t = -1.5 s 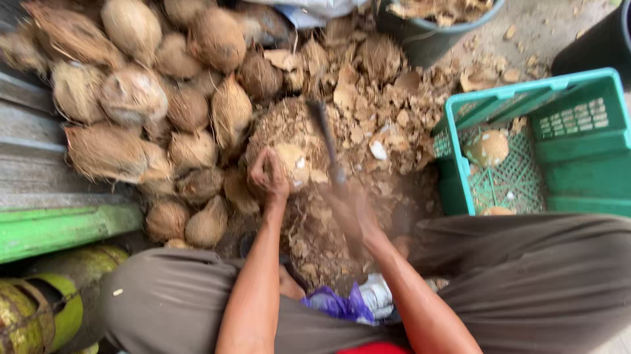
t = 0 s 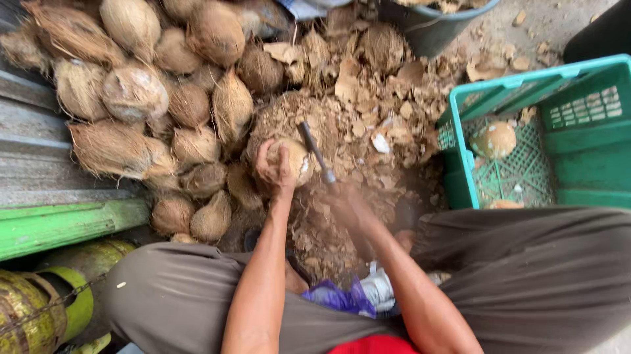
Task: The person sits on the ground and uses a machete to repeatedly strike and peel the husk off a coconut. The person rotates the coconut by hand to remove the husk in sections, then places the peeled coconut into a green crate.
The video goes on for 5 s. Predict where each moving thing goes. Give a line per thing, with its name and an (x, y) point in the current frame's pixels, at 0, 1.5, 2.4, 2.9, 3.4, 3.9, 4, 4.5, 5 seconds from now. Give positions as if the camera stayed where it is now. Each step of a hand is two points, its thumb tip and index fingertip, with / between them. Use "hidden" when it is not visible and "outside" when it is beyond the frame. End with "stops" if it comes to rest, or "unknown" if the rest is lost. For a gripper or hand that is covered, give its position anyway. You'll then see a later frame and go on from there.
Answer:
pale partly shelled coconut: (290, 162) (281, 152) (293, 155) (295, 155) (295, 157) (295, 155) (296, 154) stops
machete: (318, 157) (324, 162) (336, 133) (350, 143) (328, 153) (310, 154) (313, 152) (312, 150) (331, 135)
left hand: (283, 144)/(277, 141) (296, 151)/(257, 137) (277, 137)/(283, 134) (277, 138)/(282, 133) (277, 140)/(284, 136) (276, 140)/(280, 133) (281, 139)/(282, 134) stops
right hand: (324, 195)/(328, 207) (339, 195)/(335, 196) (331, 183)/(340, 191) (329, 179)/(330, 185) (329, 181)/(333, 192) (323, 186)/(330, 197) (324, 180)/(334, 196) (319, 178)/(333, 195) (333, 172)/(334, 166)

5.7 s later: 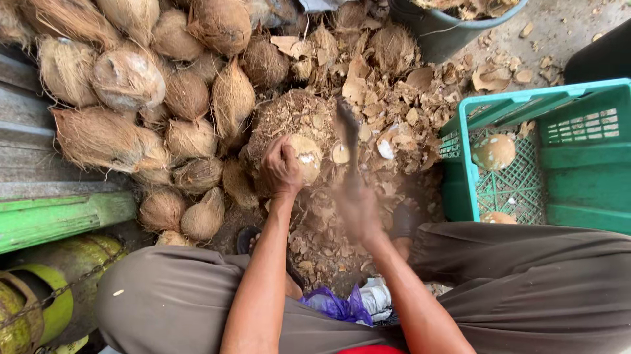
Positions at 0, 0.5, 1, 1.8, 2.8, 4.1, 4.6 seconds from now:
pale partly shelled coconut: (299, 159) (293, 161) (295, 161) (283, 163) (288, 166) (277, 165) (287, 162)
machete: (352, 148) (315, 161) (322, 156) (335, 156) (316, 162) stops
left hand: (284, 141)/(286, 135) (279, 142)/(283, 137) (284, 144)/(283, 137) (277, 144)/(266, 136) (281, 146)/(279, 144) (285, 152)/(260, 139) (286, 145)/(277, 135)
right hand: (331, 190)/(336, 197) (317, 194)/(330, 207) (322, 196)/(326, 196) (327, 185)/(333, 182) (316, 202)/(319, 210) (315, 202)/(320, 199) (316, 198)/(331, 210)

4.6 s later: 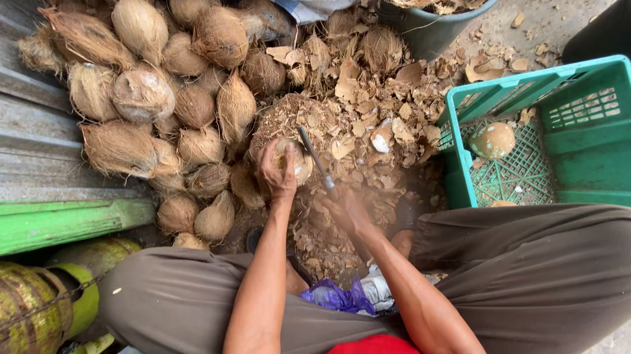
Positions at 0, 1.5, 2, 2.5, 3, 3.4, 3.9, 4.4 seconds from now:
machete: (315, 160) (317, 165) (313, 172) (315, 169) (335, 147) (327, 155) (318, 153) (328, 151)
left hand: (287, 145)/(280, 137) (283, 156)/(276, 146) (277, 159)/(270, 153) (275, 162)/(268, 154) (272, 152)/(270, 156) (277, 147)/(279, 153) (273, 147)/(276, 152) (272, 149)/(278, 158)
right hand: (318, 194)/(334, 206) (314, 191)/(313, 179) (318, 202)/(321, 211) (316, 204)/(321, 215) (333, 188)/(338, 198) (326, 194)/(339, 208) (322, 196)/(328, 203) (320, 193)/(326, 200)

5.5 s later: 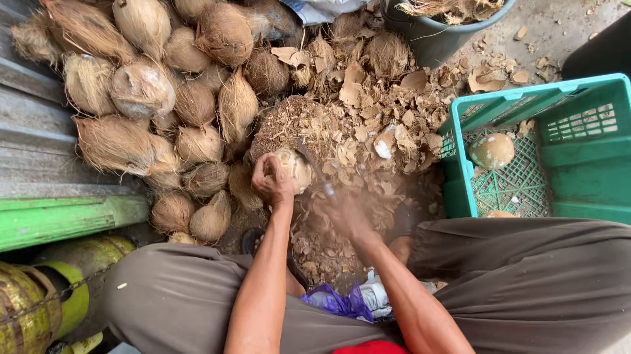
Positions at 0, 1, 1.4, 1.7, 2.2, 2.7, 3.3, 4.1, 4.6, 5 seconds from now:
pale partly shelled coconut: (291, 171) (289, 153) (299, 178) (297, 175) (298, 177) (290, 181) (296, 180) (290, 178) stops
machete: (317, 173) (316, 155) (333, 162) (325, 175) (325, 179) (339, 161) (333, 167) (301, 187) (302, 188) (320, 182)
left hand: (270, 152)/(273, 156) (268, 133)/(270, 144) (287, 159)/(284, 161) (281, 157)/(277, 159) (288, 161)/(282, 164) (269, 158)/(271, 170) (283, 161)/(277, 171) (263, 157)/(270, 164) (267, 157)/(270, 165) (274, 163)/(273, 168)
right hand: (319, 196)/(323, 195) (320, 180)/(322, 188) (335, 207)/(341, 216) (322, 203)/(326, 199) (329, 210)/(335, 221) (335, 198)/(337, 205) (332, 203)/(333, 212) (324, 218)/(330, 215) (320, 209)/(327, 220) (322, 216)/(328, 226)

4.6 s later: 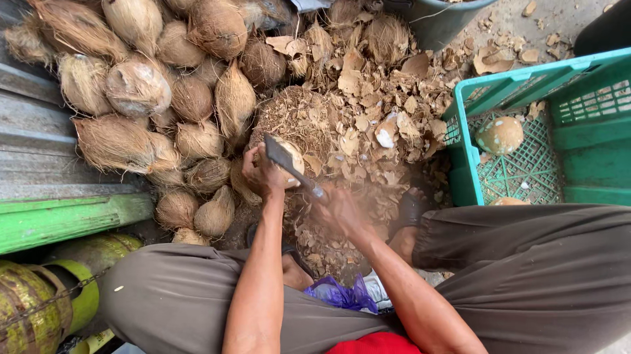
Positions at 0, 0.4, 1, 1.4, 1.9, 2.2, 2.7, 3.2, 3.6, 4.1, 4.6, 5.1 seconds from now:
machete: (295, 172) (312, 164) (306, 155) (303, 162) (311, 166) (323, 144) (304, 158) (316, 154) (297, 172) (308, 164) (334, 144) (328, 143)
left hand: (258, 142)/(263, 151) (265, 147)/(265, 154) (267, 149)/(262, 151) (266, 151)/(264, 155) (267, 151)/(264, 152) (254, 151)/(263, 158) (264, 145)/(266, 153) (256, 145)/(264, 152) (258, 136)/(269, 145) (261, 134)/(268, 140) (274, 135)/(247, 139) (274, 139)/(266, 145)
right hand: (314, 192)/(321, 204) (315, 200)/(321, 209) (311, 193)/(317, 200) (308, 197)/(310, 202) (312, 197)/(314, 204) (323, 187)/(328, 199) (313, 199)/(318, 208) (321, 191)/(326, 197) (325, 191)/(333, 202) (327, 198)/(331, 188) (326, 181)/(334, 193) (325, 179)/(333, 178)

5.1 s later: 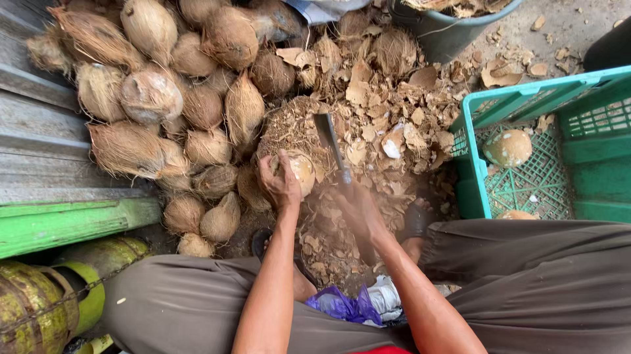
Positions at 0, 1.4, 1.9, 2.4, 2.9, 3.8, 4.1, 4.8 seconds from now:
pale partly shelled coconut: (293, 174) (287, 177) (279, 178) (290, 169) (290, 168) (284, 170) (283, 177) (296, 175)
machete: (336, 153) (330, 162) (334, 166) (315, 162) (317, 155) (315, 156) (320, 157) (322, 170)
left hand: (283, 149)/(275, 154) (285, 161)/(266, 160) (280, 155)/(259, 161) (271, 146)/(279, 161) (273, 145)/(279, 156) (268, 151)/(271, 154) (277, 156)/(269, 160) (283, 154)/(278, 155)
right hand: (333, 190)/(341, 188) (334, 198)/(333, 193) (344, 198)/(344, 201) (318, 195)/(327, 206) (319, 189)/(322, 204) (323, 199)/(327, 203) (323, 196)/(333, 207) (326, 196)/(333, 211)

